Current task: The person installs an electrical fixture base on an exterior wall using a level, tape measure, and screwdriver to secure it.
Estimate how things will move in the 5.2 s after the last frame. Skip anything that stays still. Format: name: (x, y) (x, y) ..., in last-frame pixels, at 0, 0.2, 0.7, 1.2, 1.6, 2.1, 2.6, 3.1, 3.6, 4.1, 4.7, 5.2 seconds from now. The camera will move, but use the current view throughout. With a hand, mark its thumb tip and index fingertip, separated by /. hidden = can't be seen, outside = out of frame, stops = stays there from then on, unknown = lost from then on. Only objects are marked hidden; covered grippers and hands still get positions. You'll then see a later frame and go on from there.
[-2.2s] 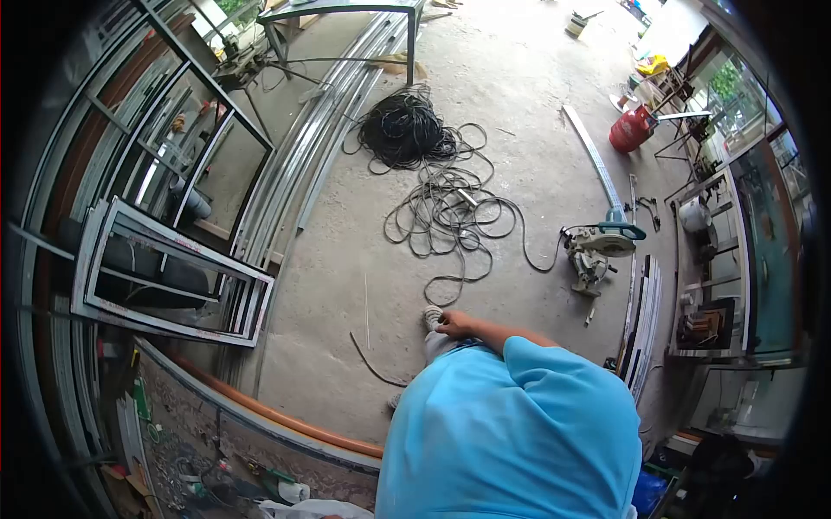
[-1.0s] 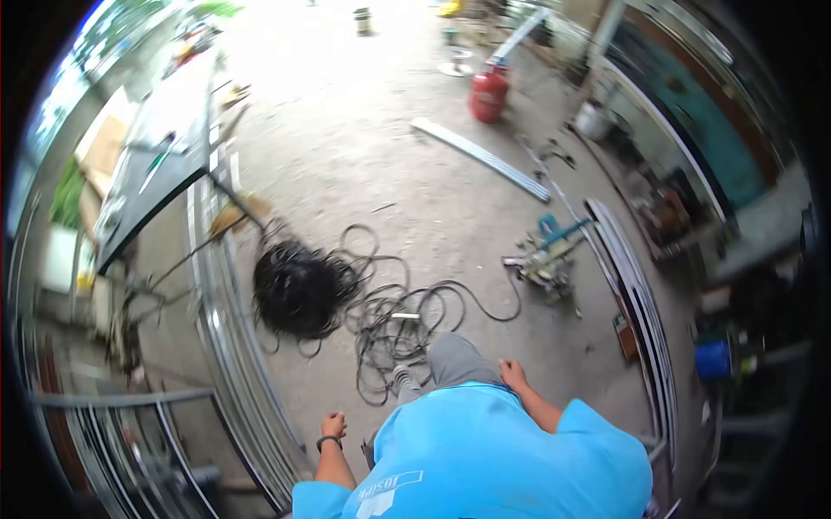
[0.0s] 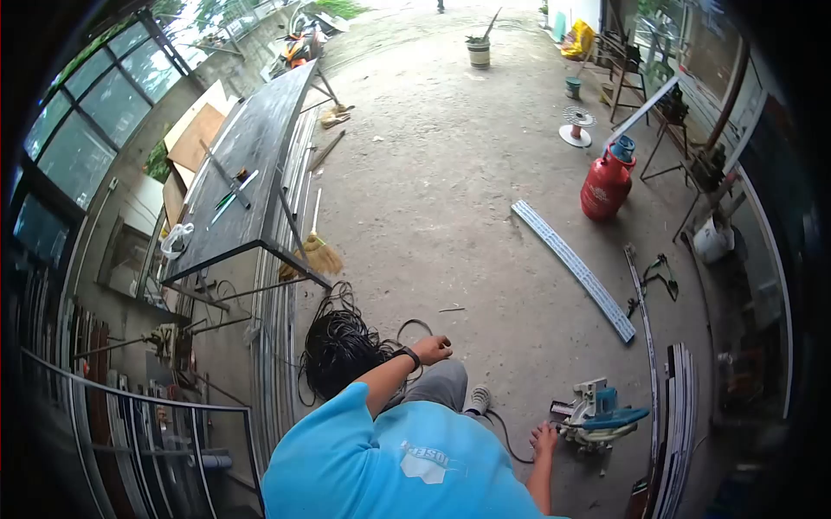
orange and black tape measure with yellow blade: hidden hidden hidden hidden hidden (241, 99) (241, 99) (241, 99) (241, 99) (253, 88) (268, 76) (295, 52)
left hand: (450, 353)/(447, 346) (441, 331)/(436, 326) (410, 255)/(407, 260) (402, 159)/(400, 164) (378, 129)/(378, 134) (355, 67)/(353, 70) (340, 52)/(339, 55) (313, 49)/(312, 51) (279, 67)/(274, 71) unknown
right hand: (545, 422)/(543, 422) (546, 412)/(544, 415) (529, 258)/(531, 264) (492, 159)/(497, 164) (447, 86)/(451, 89) (407, 66)/(412, 69) (376, 38)/(379, 40) (357, 46)/(360, 48) (326, 45)/(328, 46) unknown

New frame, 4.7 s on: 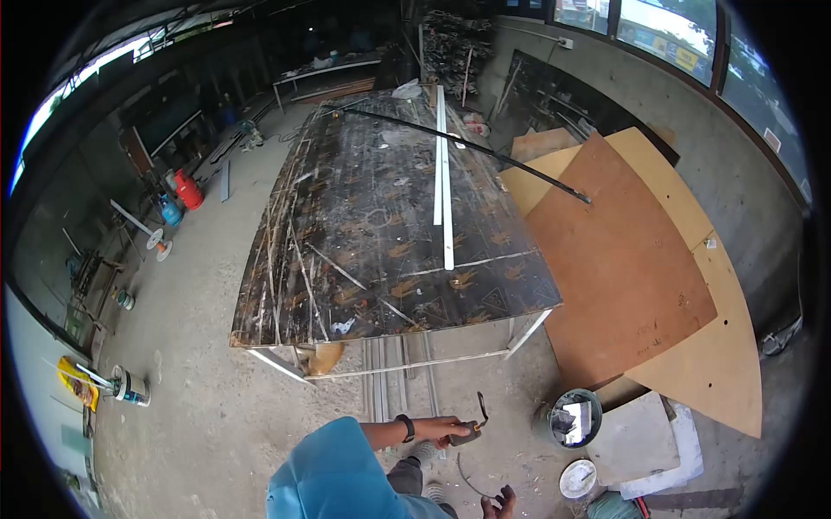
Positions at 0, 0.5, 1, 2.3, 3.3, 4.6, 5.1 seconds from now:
orange and black tape measure with yellow blade: (465, 433) outside outside hidden hidden hidden hidden
left hand: (469, 428)/(463, 430) outside outside unknown
right hand: (479, 506)/(501, 492) outside outside unknown

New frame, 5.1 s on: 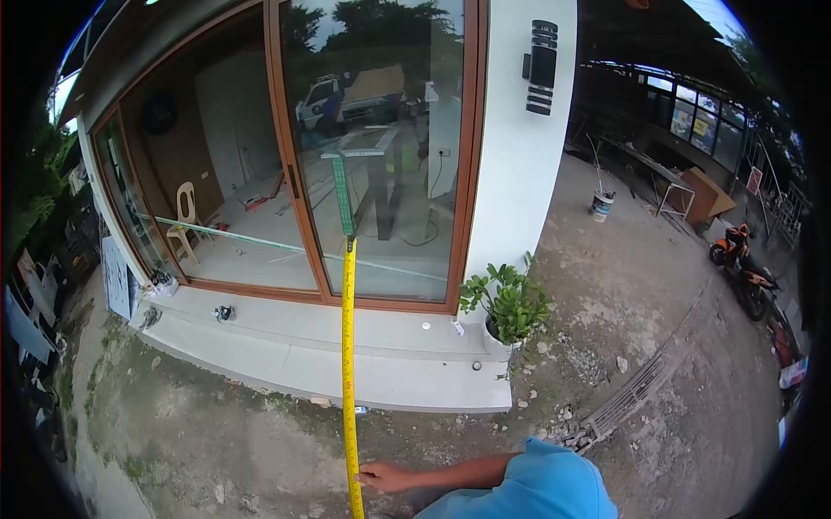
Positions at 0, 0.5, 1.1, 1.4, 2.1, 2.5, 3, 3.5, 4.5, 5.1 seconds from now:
orange and black tape measure with yellow blade: (499, 480) (399, 365) (437, 299) (457, 243) (494, 189) (507, 186) (511, 184) (515, 185) (515, 185) (486, 211)

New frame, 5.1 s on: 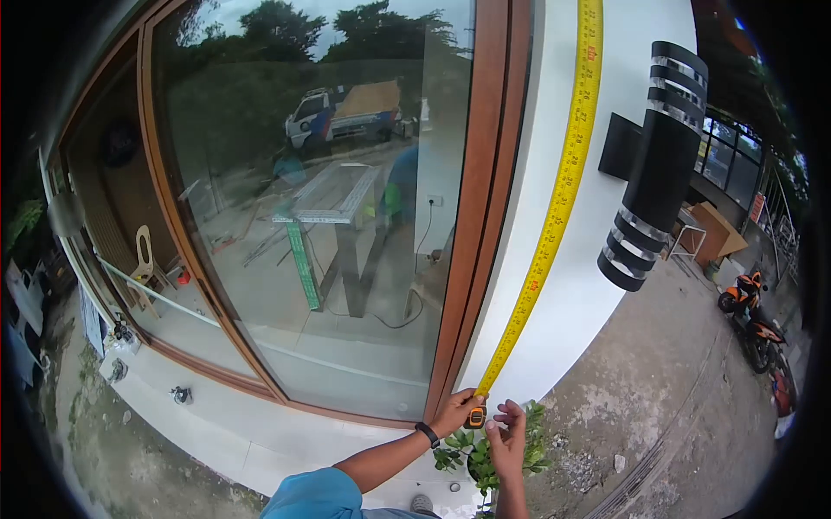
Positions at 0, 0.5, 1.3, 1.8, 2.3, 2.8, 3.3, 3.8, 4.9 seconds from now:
orange and black tape measure with yellow blade: (475, 415) outside (112, 482) (77, 429) (63, 387) (62, 357) (58, 312) (58, 272) (62, 259)
left hand: (478, 399)/(485, 398) outside (107, 474)/(110, 473) (76, 422)/(78, 423) (63, 382)/(64, 382) (61, 351)/(62, 352) unknown
right hand: (486, 424)/(504, 404) (188, 477)/(187, 452) (77, 424)/(79, 421) (116, 428)/(122, 427) (94, 390)/(97, 391) (81, 364)/(86, 366) unknown

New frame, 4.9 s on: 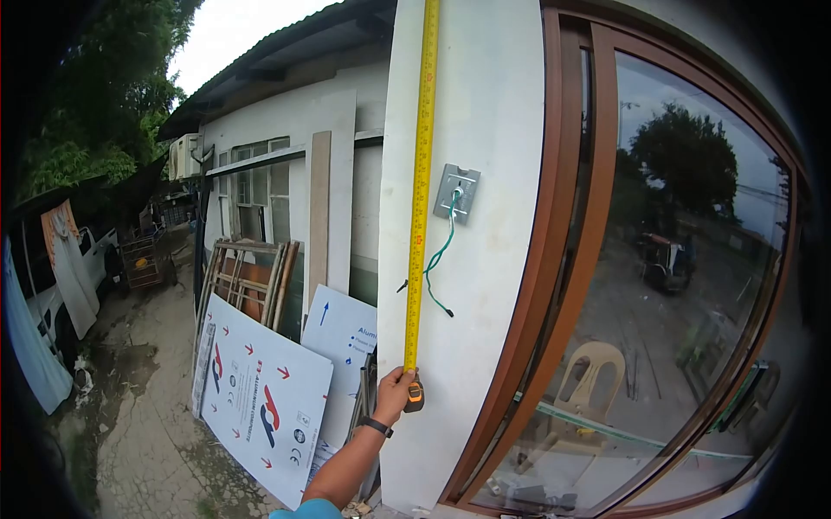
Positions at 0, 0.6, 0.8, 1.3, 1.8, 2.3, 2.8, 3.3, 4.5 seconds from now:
orange and black tape measure with yellow blade: (413, 394) (415, 390) (415, 390) (412, 389) (414, 391) (415, 391) (414, 392) (414, 393) (405, 414)
left hand: (413, 372)/(418, 372) (414, 367)/(420, 368) (414, 366)/(420, 368) (412, 367)/(418, 368) (413, 367)/(420, 368) (415, 368)/(421, 369) (413, 369)/(419, 370) (413, 371)/(419, 372) (404, 391)/(409, 391)
right hand: (468, 518)/outside (501, 394)/(509, 380) (477, 252)/(489, 212) (468, 214)/(471, 167) (469, 213)/(473, 167) (472, 212)/(477, 166) stops

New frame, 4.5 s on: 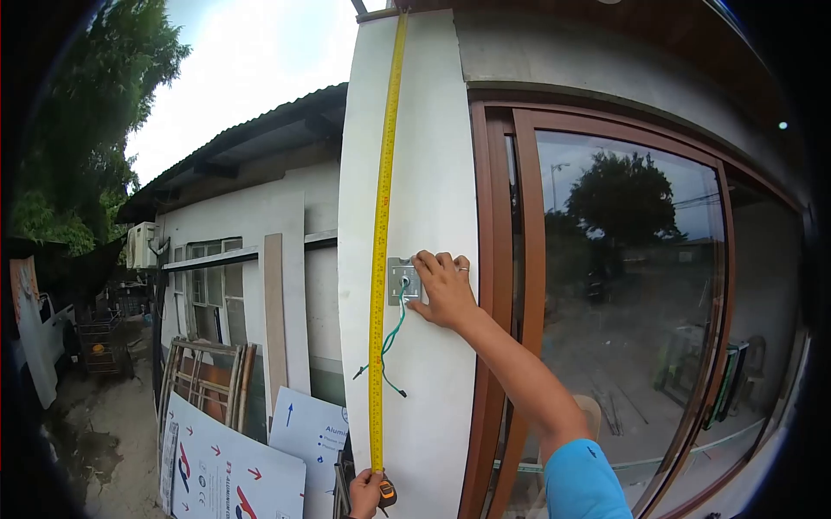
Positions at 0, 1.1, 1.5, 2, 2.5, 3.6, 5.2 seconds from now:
orange and black tape measure with yellow blade: (386, 492) (398, 479) (400, 480) (398, 481) (387, 500) outside hidden
left hand: (380, 471)/(385, 471) (395, 455)/(400, 457) (397, 456)/(400, 456) (395, 457)/(397, 456) (381, 476)/(383, 476) outside unknown

